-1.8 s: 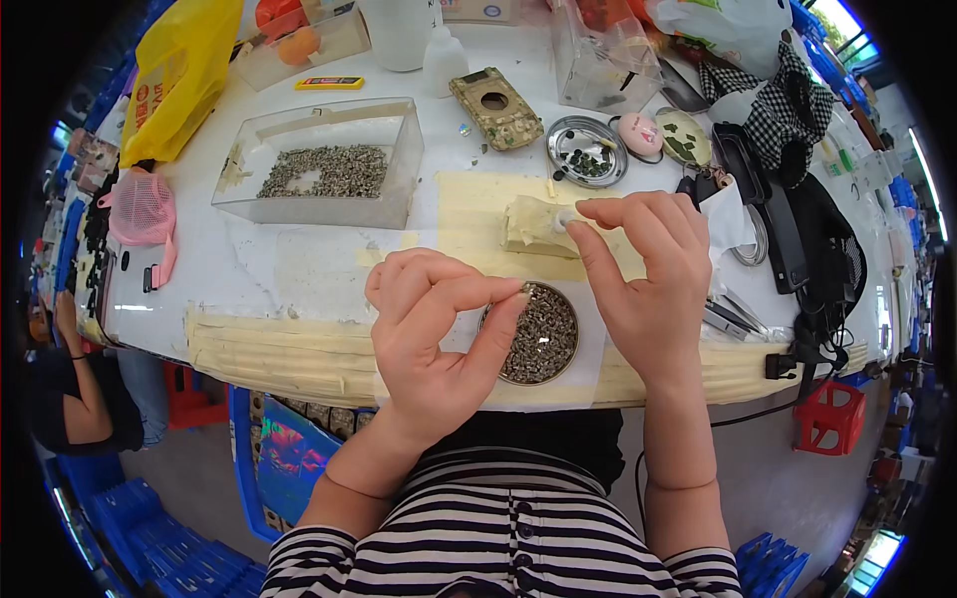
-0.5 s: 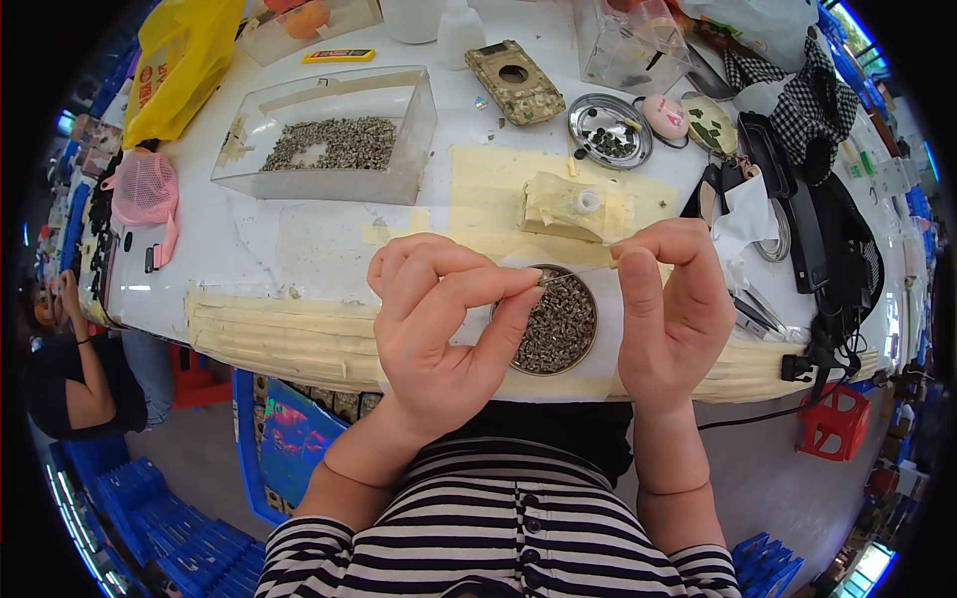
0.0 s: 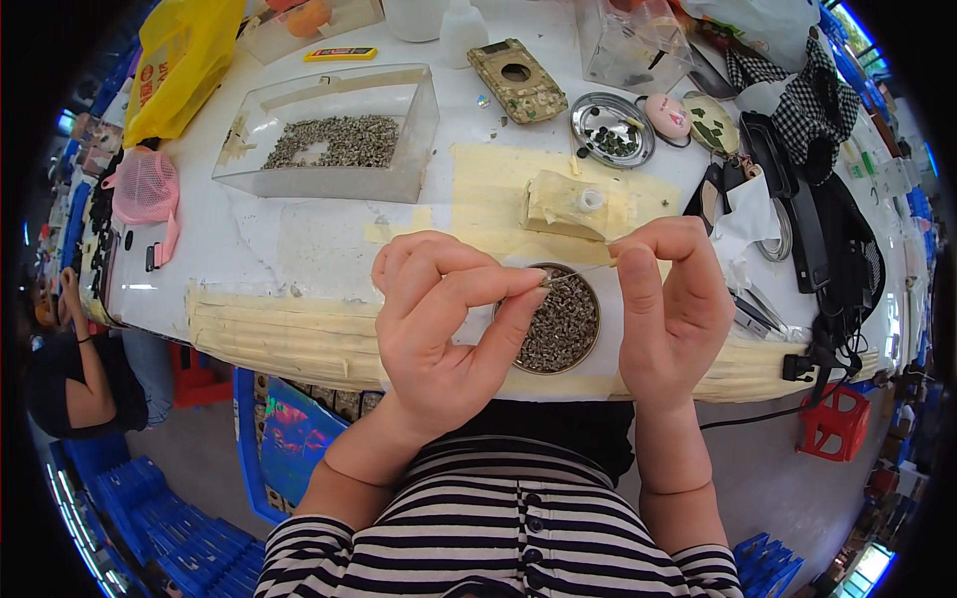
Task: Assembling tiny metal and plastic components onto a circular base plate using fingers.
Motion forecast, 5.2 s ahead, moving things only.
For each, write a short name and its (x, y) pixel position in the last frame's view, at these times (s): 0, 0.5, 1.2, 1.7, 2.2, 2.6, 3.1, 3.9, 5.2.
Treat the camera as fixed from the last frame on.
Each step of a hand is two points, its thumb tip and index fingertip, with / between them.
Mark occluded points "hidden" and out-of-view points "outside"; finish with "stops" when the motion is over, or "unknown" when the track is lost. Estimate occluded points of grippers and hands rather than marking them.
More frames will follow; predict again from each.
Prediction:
tiny metal and plastic assembly: (547, 281) (545, 282) (544, 284) (540, 285) (555, 299) (552, 300) (535, 283) (537, 280) (546, 286)
thin glue applicator needle: (600, 266) (639, 240) (603, 206) stops
right hand: (608, 248)/(620, 256) (640, 233)/(651, 240) (566, 282)/(578, 269) (544, 297)/(554, 274) (557, 295)/(563, 297) (559, 296)/(553, 298) (552, 299)/(549, 276) (542, 304)/(547, 266) (543, 304)/(545, 282)

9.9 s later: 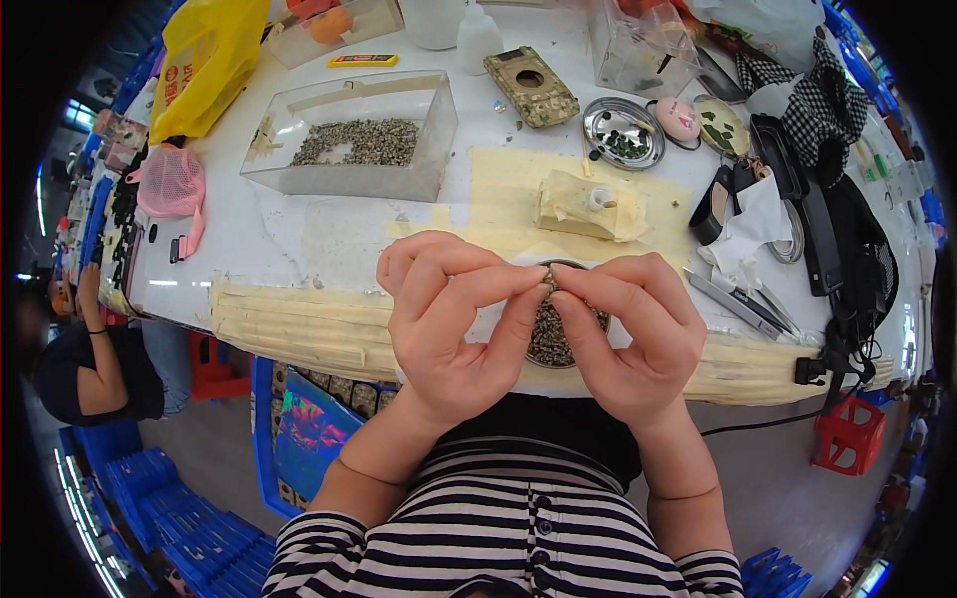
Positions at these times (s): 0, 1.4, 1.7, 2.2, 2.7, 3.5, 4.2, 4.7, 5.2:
tiny metal and plastic assembly: (549, 278) (556, 288) (551, 277) (553, 283) (554, 282) (553, 282) (571, 283) stops

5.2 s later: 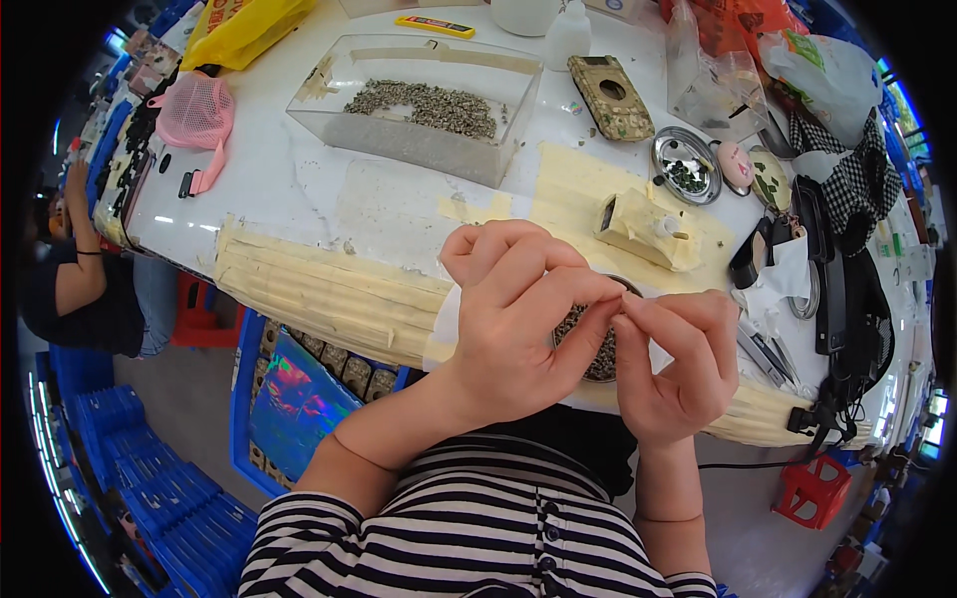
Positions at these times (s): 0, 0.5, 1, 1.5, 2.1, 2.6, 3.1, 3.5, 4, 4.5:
right hand: (612, 314)/(633, 302) (607, 313)/(627, 297) (611, 313)/(633, 291) (607, 311)/(628, 284) (612, 312)/(635, 306) (610, 315)/(626, 297) (613, 310)/(626, 298) (611, 319)/(631, 296) (635, 307)/(652, 286) (682, 241)/(695, 232)

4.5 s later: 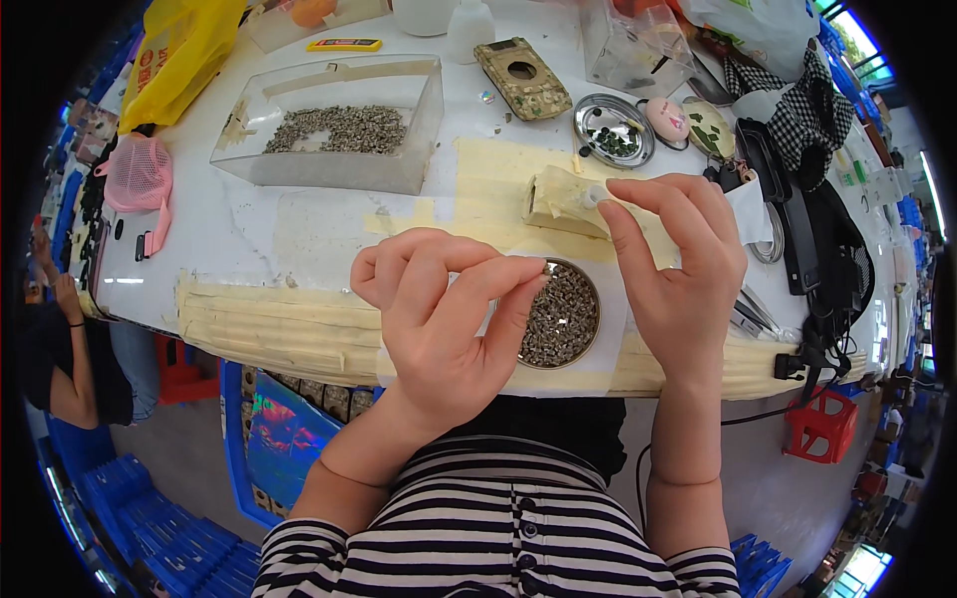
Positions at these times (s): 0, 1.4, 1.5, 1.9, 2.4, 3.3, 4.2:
tiny metal and plastic assembly: (546, 271) (552, 270) (555, 269) (549, 265) (567, 282) (568, 282) (559, 268)
thin glue applicator needle: (606, 196) (622, 260) (642, 245) (610, 195) stops
left hand: (521, 278)/(524, 267) (532, 283)/(537, 268) (531, 281)/(536, 267) (519, 270)/(525, 261) (542, 292)/(551, 276) (531, 289)/(546, 277) (537, 281)/(541, 269)
right hand: (614, 208)/(625, 197) (628, 250)/(637, 249) (646, 236)/(654, 237) (628, 193)/(643, 186) (565, 278)/(572, 276) (562, 299)/(570, 277) (556, 291)/(564, 256)

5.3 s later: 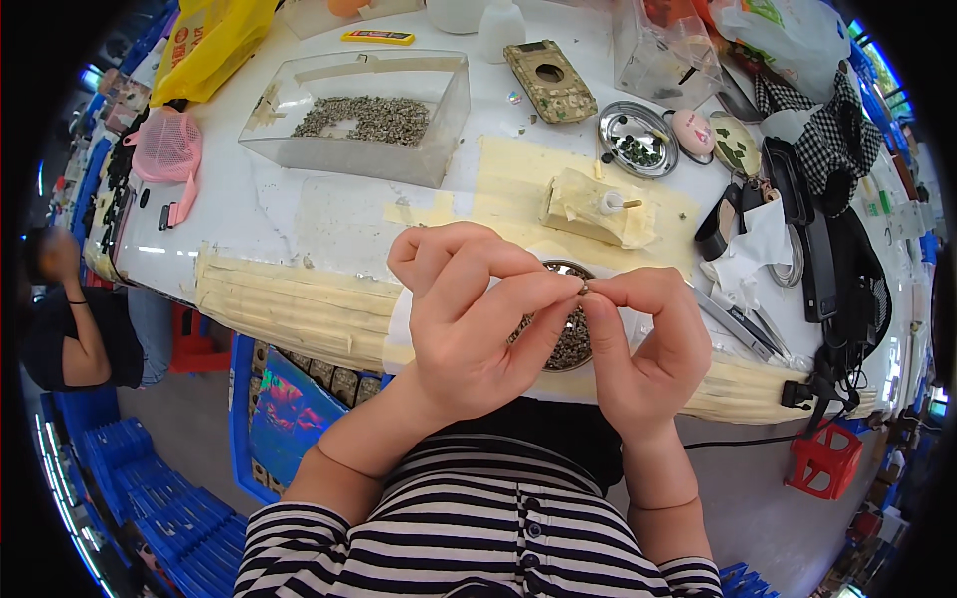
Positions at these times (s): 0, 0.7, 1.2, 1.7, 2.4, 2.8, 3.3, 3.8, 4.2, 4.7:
tiny metal and plastic assembly: (583, 289) (587, 296) (572, 281) (579, 289) (577, 285) (571, 280) (564, 274) stops
thin glue applicator needle: (630, 203) (630, 203) (630, 203) (630, 203) (630, 203) (630, 203) (628, 202) (637, 266) (626, 265) (666, 219)
left hand: (554, 297)/(565, 284) (549, 296)/(563, 286) (546, 287)/(550, 276) (553, 298)/(563, 279) (552, 293)/(561, 277) (552, 288)/(557, 273) (540, 278)/(544, 268) stops
right hand: (575, 300)/(593, 284) (576, 305)/(591, 294) (565, 305)/(581, 269) (570, 304)/(578, 282) (567, 301)/(584, 274) (613, 280)/(629, 254) (633, 217)/(646, 199) (642, 260)/(651, 253) (631, 255)/(642, 254) (666, 221)/(681, 221)

